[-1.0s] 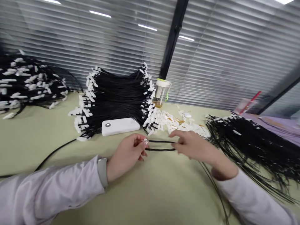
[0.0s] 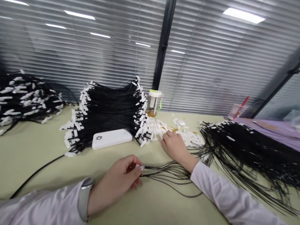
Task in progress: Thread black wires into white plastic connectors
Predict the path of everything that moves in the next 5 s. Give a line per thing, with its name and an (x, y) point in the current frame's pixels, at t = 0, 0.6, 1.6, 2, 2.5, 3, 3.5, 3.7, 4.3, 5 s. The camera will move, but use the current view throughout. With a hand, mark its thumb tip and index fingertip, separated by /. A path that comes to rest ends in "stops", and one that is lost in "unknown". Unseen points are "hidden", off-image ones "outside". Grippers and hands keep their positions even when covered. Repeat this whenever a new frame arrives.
black wire harness with long white connector: (166, 171) (179, 168) (184, 171) (186, 166) (187, 172) (187, 171) (148, 173) (149, 173) (171, 173) (159, 175)
small white plastic connector: hidden (142, 163) (144, 166) (144, 167) (144, 165) (145, 166) (141, 158) (141, 157) (139, 155) (139, 154)
left hand: (144, 166)/(142, 172) (145, 170)/(142, 174) (146, 174)/(143, 177) (145, 172)/(143, 177) (146, 172)/(144, 178) (145, 170)/(144, 178) (144, 162)/(139, 172) (144, 161)/(139, 172) (140, 157)/(139, 168) (140, 156)/(141, 167)
right hand: (161, 140)/(162, 137) (146, 162)/(137, 158) (146, 162)/(150, 163) (148, 169)/(141, 171) (145, 165)/(143, 166) (145, 164)/(143, 164) (149, 168)/(150, 176) (150, 167)/(150, 172) (192, 123)/(189, 115) (153, 154)/(152, 157)

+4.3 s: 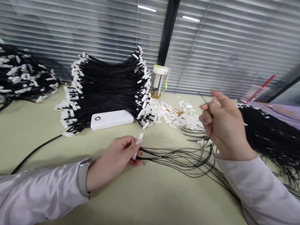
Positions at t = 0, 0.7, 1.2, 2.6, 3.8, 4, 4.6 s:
black wire harness with long white connector: (176, 158) (162, 159) (160, 161) (150, 155) (171, 156) (169, 156) (158, 159)
right hand: (207, 103)/(204, 93) (156, 137)/(155, 140) (157, 140)/(150, 142) (151, 147)/(151, 156) (229, 96)/(227, 90) (187, 113)/(192, 97) (153, 137)/(157, 146)

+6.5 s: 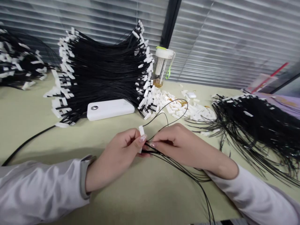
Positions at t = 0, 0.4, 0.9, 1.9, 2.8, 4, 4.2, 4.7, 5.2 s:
black wire harness with long white connector: (169, 160) (169, 160) (170, 161) (172, 161) (174, 166) (161, 153) (172, 152) (182, 149) (170, 156)
small white plastic connector: (142, 131) (143, 132) (143, 132) (144, 133) (147, 136) (143, 130) (142, 129) (145, 131) (145, 131)
right hand: (154, 144)/(153, 153) (153, 143)/(165, 157) (152, 144)/(157, 156) (153, 146)/(156, 157) (157, 150)/(161, 161) (170, 143)/(172, 148) (189, 131)/(190, 135) (258, 84)/(256, 80) (165, 131)/(160, 135)

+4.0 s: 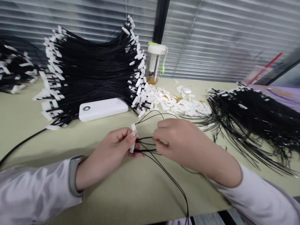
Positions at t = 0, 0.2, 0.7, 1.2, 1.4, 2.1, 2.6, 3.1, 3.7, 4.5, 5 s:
black wire harness with long white connector: (152, 150) (163, 148) (171, 146) (161, 153) (159, 155) (157, 156) (158, 157) (148, 150) (146, 148) (159, 145) (164, 150)
right hand: (161, 140)/(164, 145) (181, 127)/(183, 131) (244, 75)/(241, 71) (156, 129)/(151, 132) (152, 130)/(149, 134) (150, 134)/(147, 136) (151, 131)/(144, 132) (153, 144)/(153, 148) (152, 144)/(155, 151) (182, 116)/(179, 116) (182, 106)/(186, 78)

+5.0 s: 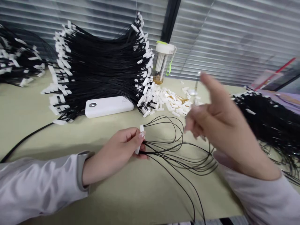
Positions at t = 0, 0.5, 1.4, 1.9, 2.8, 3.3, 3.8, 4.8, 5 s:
black wire harness with long white connector: (172, 152) (169, 155) (166, 158) (166, 147) (159, 156) (165, 143) (171, 143) (161, 151) (162, 155)
left hand: (147, 134)/(146, 146) (147, 135)/(147, 148) (148, 139)/(148, 151) (142, 131)/(142, 143) (143, 132)/(142, 145) (144, 132)/(145, 142) (143, 129)/(144, 139) (143, 131)/(144, 144) (145, 135)/(144, 147)
right hand: (194, 107)/(200, 79) (163, 131)/(164, 136) (161, 132)/(161, 139) (171, 117)/(171, 124) (155, 143)/(154, 153) (175, 136)/(183, 147) unknown

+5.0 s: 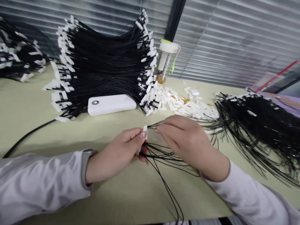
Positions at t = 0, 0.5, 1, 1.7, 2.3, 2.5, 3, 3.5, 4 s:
black wire harness with long white connector: (166, 154) (160, 146) (168, 140) (167, 146) (164, 150) stops
small white plastic connector: (145, 130) (141, 125) (140, 123) (143, 126) (146, 129) (147, 130) stops
left hand: (149, 134)/(149, 146) (147, 129)/(148, 140) (145, 127)/(147, 136) (149, 132)/(151, 139) (150, 135)/(152, 145) (149, 137)/(151, 147) stops
right hand: (166, 132)/(158, 132) (163, 134)/(165, 135) unknown

